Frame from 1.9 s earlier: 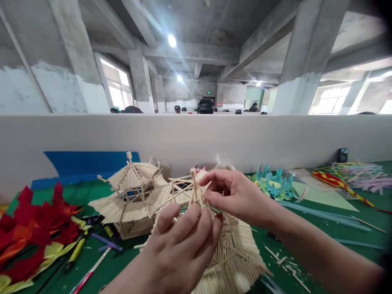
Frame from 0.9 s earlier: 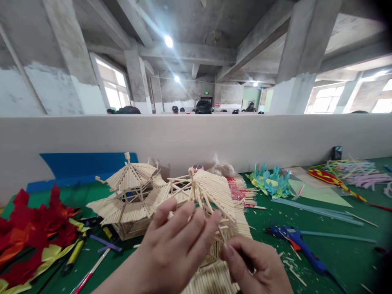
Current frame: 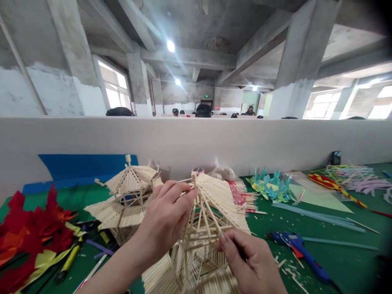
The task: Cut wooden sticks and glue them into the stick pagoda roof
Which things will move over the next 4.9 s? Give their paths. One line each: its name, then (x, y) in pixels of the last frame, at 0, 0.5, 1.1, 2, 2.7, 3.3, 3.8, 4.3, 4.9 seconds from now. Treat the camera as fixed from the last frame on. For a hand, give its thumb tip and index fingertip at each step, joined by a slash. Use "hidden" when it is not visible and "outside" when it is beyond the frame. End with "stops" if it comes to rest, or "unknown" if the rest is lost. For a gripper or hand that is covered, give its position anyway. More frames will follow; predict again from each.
left hand: (187, 201)/(200, 193) (184, 203)/(200, 194) (184, 202)/(201, 192) (188, 209)/(206, 201) (200, 228)/(208, 215) stops
right hand: (223, 237)/(220, 258) (222, 238)/(219, 258) (222, 238)/(218, 257) (222, 238)/(220, 259) (218, 240)/(215, 261) (216, 240)/(213, 263) (214, 242)/(213, 265) (215, 243)/(211, 262) (220, 245)/(217, 264)

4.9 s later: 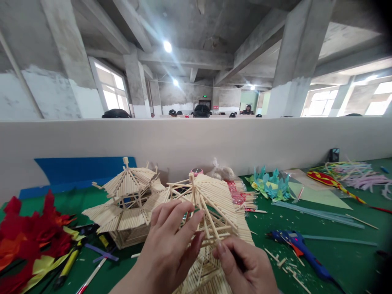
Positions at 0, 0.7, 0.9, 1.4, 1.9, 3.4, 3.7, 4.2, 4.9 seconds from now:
right hand: (218, 246)/(216, 266) (216, 243)/(211, 259) (215, 242)/(211, 258) (213, 242)/(211, 259) (215, 241)/(212, 259) (211, 243)/(209, 262) (211, 244)/(209, 264) (212, 240)/(209, 264) (210, 236)/(207, 260)

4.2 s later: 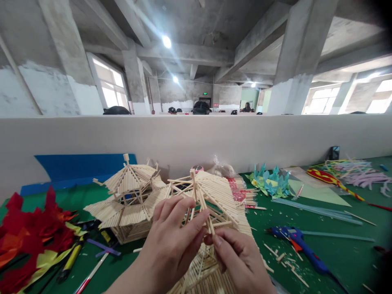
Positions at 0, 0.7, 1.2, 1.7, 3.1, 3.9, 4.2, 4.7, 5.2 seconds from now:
thin wooden stick: (209, 218) (209, 218) (232, 250) outside outside outside outside outside outside
right hand: (214, 235)/(211, 258) (212, 231)/(208, 254) (241, 275)/(227, 288) outside outside outside outside outside/(318, 284) outside

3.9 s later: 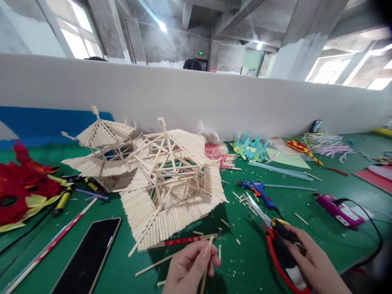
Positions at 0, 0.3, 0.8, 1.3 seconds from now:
thin wooden stick: (206, 263) (208, 260) (204, 242) (200, 240)
scissors with red and yellow handles: (274, 231) (278, 222) (271, 214) (243, 244)
left hand: (213, 247)/(216, 253) (212, 242)/(216, 245) (210, 229)/(214, 231) (208, 232)/(214, 234)
right hand: (287, 238)/(280, 227) (291, 230)/(275, 222) (266, 238)/(256, 209) (260, 277)/(248, 229)

